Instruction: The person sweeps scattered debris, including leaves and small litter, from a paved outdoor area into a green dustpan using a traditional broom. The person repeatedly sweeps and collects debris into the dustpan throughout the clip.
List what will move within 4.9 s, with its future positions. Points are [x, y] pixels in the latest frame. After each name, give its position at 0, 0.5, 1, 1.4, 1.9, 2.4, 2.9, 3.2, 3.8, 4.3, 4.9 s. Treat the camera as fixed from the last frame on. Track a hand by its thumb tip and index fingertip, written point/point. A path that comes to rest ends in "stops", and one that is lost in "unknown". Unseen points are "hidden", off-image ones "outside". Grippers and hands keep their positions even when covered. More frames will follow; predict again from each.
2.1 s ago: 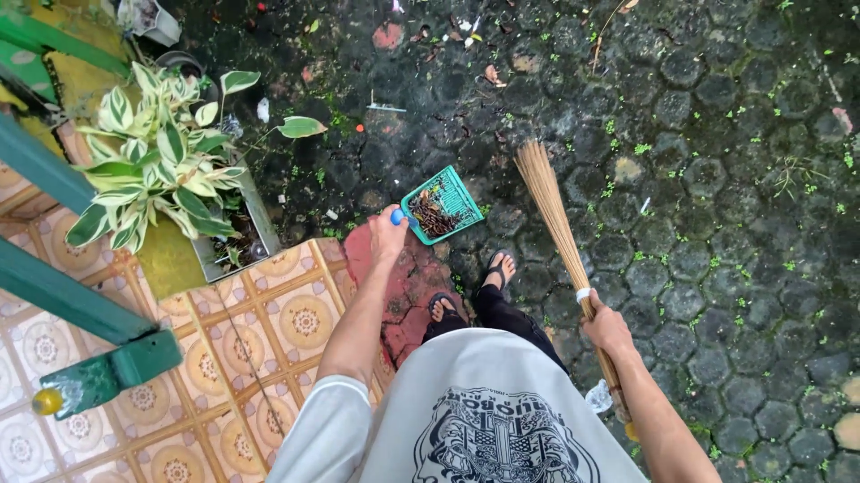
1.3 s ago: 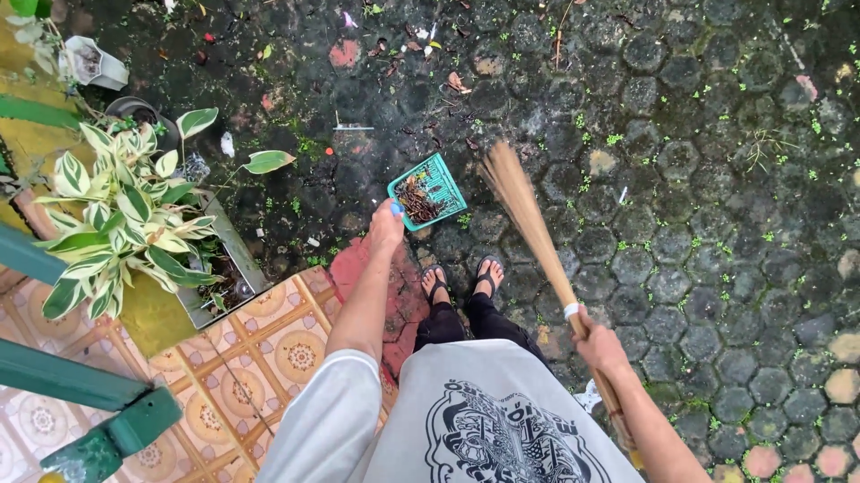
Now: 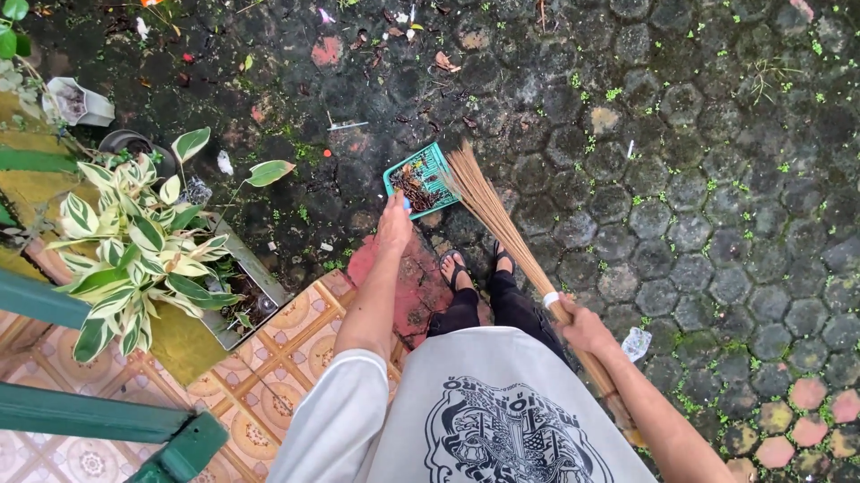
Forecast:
green dustpan with blue handle: [422, 182] [414, 180] [403, 175] [401, 186] [399, 194] [399, 209] [397, 221] [387, 231] [369, 211] [336, 220] [318, 193]
brown stick broom: [531, 268] [569, 230] [507, 261] [553, 240] [514, 271] [536, 263] [508, 299] [519, 292] [486, 269] [463, 254] [458, 248]
left hand: [407, 210]/[401, 192] [384, 203]/[377, 189] [399, 203]/[392, 189] [375, 220]/[369, 206] [383, 222]/[377, 209] [375, 245]/[370, 232] [386, 263]/[371, 231] [392, 276]/[373, 242] [367, 226]/[363, 216] [320, 245]/[311, 225] [298, 227]/[293, 207]
right hand: [557, 323]/[560, 296] [576, 278]/[584, 254] [533, 316]/[539, 288] [562, 291]/[568, 263] [541, 332]/[542, 303] [551, 319]/[553, 292] [542, 349]/[541, 318] [545, 341]/[549, 310] [504, 320]/[514, 291] [469, 305]/[483, 276] [462, 298]/[477, 272]

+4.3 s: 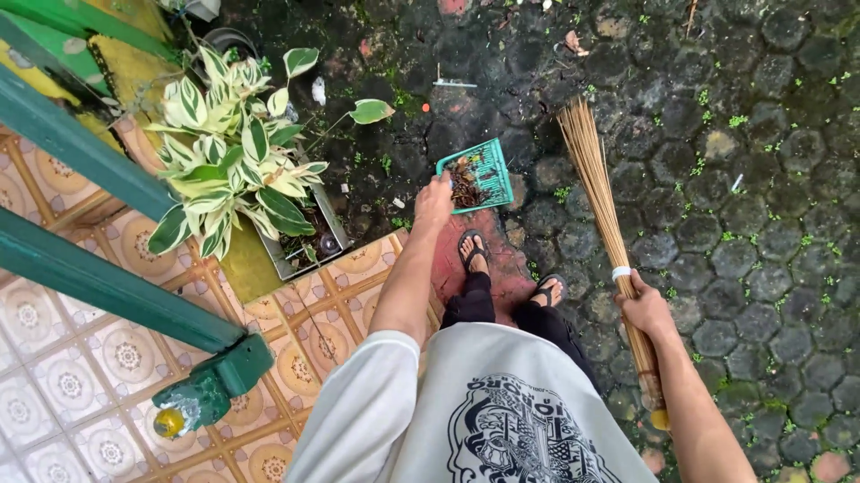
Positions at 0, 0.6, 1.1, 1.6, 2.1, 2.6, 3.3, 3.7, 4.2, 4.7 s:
green dustpan with blue handle: [474, 177] [466, 143] [482, 160] [491, 187] [482, 192] [468, 181] [462, 176] [445, 177] [496, 200] [558, 204]
brown stick broom: [613, 246] [610, 238] [622, 281] [557, 318] [595, 327] [528, 316] [551, 312] [571, 314] [624, 297] [737, 286]
left hand: [451, 198]/[445, 175] [435, 174]/[435, 152] [455, 197]/[459, 170] [466, 209]/[462, 190] [433, 199]/[431, 185] [438, 203]/[441, 190] [392, 190]/[388, 176] [386, 191]/[382, 177] [423, 216]/[414, 203] [498, 212]/[493, 197]
right hand: [610, 299]/[626, 273] [606, 290]/[621, 268] [618, 339]/[634, 317] [558, 386]/[570, 361] [587, 383]/[603, 362] [527, 380]/[541, 357] [549, 372]/[561, 350] [576, 376]/[583, 348] [643, 355]/[644, 325] [732, 347]/[744, 322]

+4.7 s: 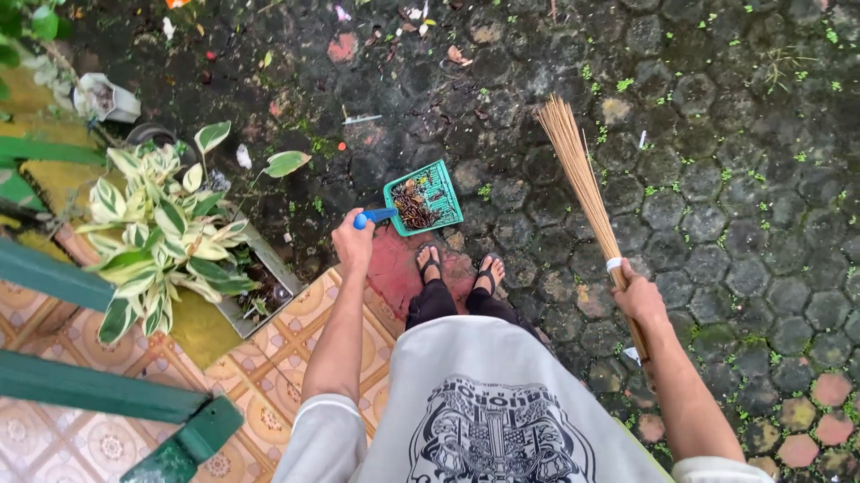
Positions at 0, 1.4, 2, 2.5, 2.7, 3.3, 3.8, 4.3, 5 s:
green dustpan with blue handle: [422, 200] [516, 114] [510, 117] [501, 124] [509, 120] [484, 127] [481, 126] [464, 135] [438, 124]
brown stick broom: [602, 232] [644, 186] [688, 151] [627, 205] [658, 184] [596, 223] [643, 178] [577, 224] [563, 165]
left hand: [368, 221]/[361, 209] [489, 130]/[478, 115] [484, 146]/[478, 135] [488, 145]/[483, 134] [478, 151]/[470, 141] [477, 159]/[472, 148] [451, 158]/[446, 148] [443, 157]/[439, 147] [416, 150]/[408, 140]
right hand: [611, 289]/[619, 263] [675, 230]/[670, 208] [699, 195]/[705, 175] [667, 252]/[658, 229] [684, 236]/[680, 212] [618, 261]/[617, 242] [650, 224]/[654, 200] [606, 264]/[602, 240] [575, 205]/[574, 184]

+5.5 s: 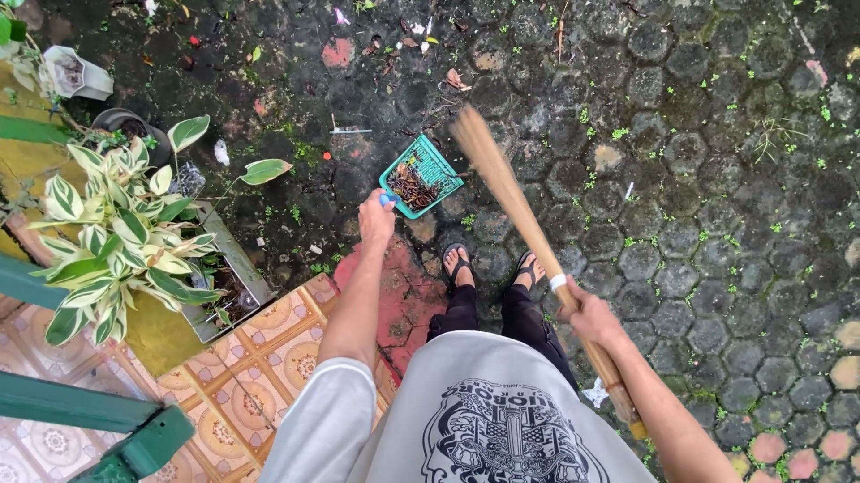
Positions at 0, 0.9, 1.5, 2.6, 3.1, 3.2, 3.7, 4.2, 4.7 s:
green dustpan with blue handle: [419, 177] [406, 205] [390, 221] [368, 213] [372, 213] [371, 213] [366, 214] [354, 217] [375, 215]
brown stick broom: [544, 258] [515, 299] [543, 302] [500, 304] [504, 317] [503, 312] [480, 310] [473, 291] [504, 246]
left hand: [390, 203]/[385, 192] [376, 230]/[374, 215] [349, 240]/[347, 227] [348, 238]/[342, 224] [350, 235]/[345, 221] [351, 236]/[347, 223] [339, 239]/[335, 226] [323, 249]/[312, 241] [341, 225]/[327, 220]
right hand: [558, 312]/[564, 281] [533, 353]/[538, 323] [544, 347]/[556, 319] [499, 351]/[508, 333] [502, 369]/[515, 345] [495, 359]/[510, 336] [480, 365]/[496, 337] [480, 340]/[496, 312] [517, 295]/[531, 281]

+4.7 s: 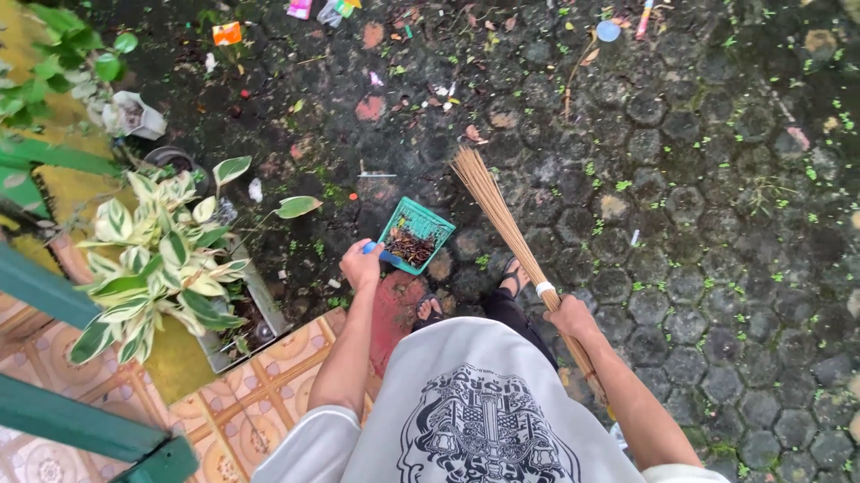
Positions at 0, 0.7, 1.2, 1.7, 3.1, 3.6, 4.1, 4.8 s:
green dustpan with blue handle: [414, 236] [546, 149] [621, 103] [737, 60] outside outside outside outside
brown stick broom: [532, 268] [619, 223] [680, 173] [798, 142] outside outside outside outside
left hand: [383, 243]/[369, 239] [490, 174]/[474, 169] [576, 105]/[560, 100] [690, 58]/[670, 56] outside outside outside outside
right hand: [546, 314]/[558, 303] [634, 277]/[648, 265] [692, 228]/[701, 221] [818, 196]/[818, 195] outside outside outside outside

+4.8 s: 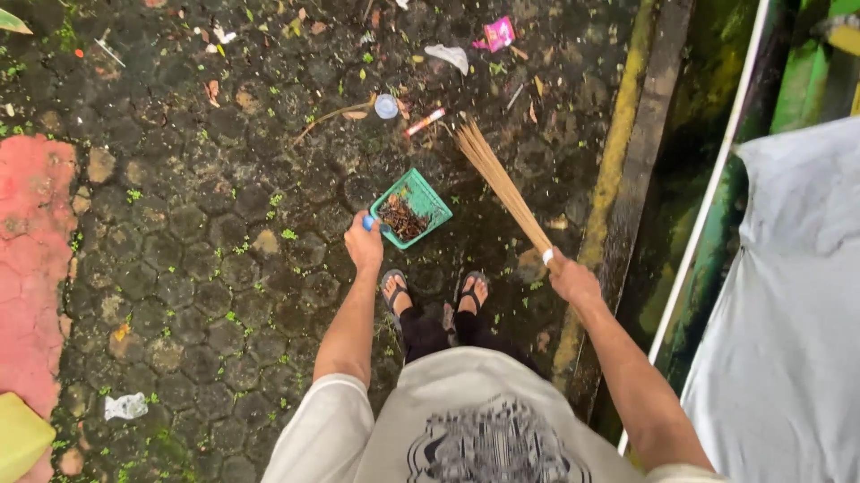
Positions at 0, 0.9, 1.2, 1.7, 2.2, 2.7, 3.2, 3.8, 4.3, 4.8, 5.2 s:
green dustpan with blue handle: [410, 209] [398, 204] [383, 199] [378, 200] [339, 206] [331, 208] [323, 218] [317, 224] [302, 208] [260, 192] [256, 192]
brown stick broom: [532, 231] [525, 249] [486, 249] [502, 281] [461, 271] [455, 290] [439, 295] [447, 292] [445, 264] [414, 234] [343, 293]
left hand: [376, 220]/[366, 214] [356, 229]/[347, 216] [355, 226]/[347, 214] [338, 236]/[329, 225] [318, 236]/[310, 222] [303, 239]/[295, 228] [307, 251]/[301, 237] [289, 251]/[285, 239] [247, 244]/[240, 236] [228, 222]/[223, 213] [236, 210]/[229, 201]
right hand: [551, 276]/[553, 251] [543, 296]/[549, 274] [498, 293]/[499, 271] [523, 330]/[525, 304] [472, 317]/[474, 289] [470, 337]/[475, 307] [443, 345]/[450, 316] [449, 336]/[464, 313] [456, 307]/[466, 282] [424, 274]/[430, 249] [343, 332]/[356, 309]

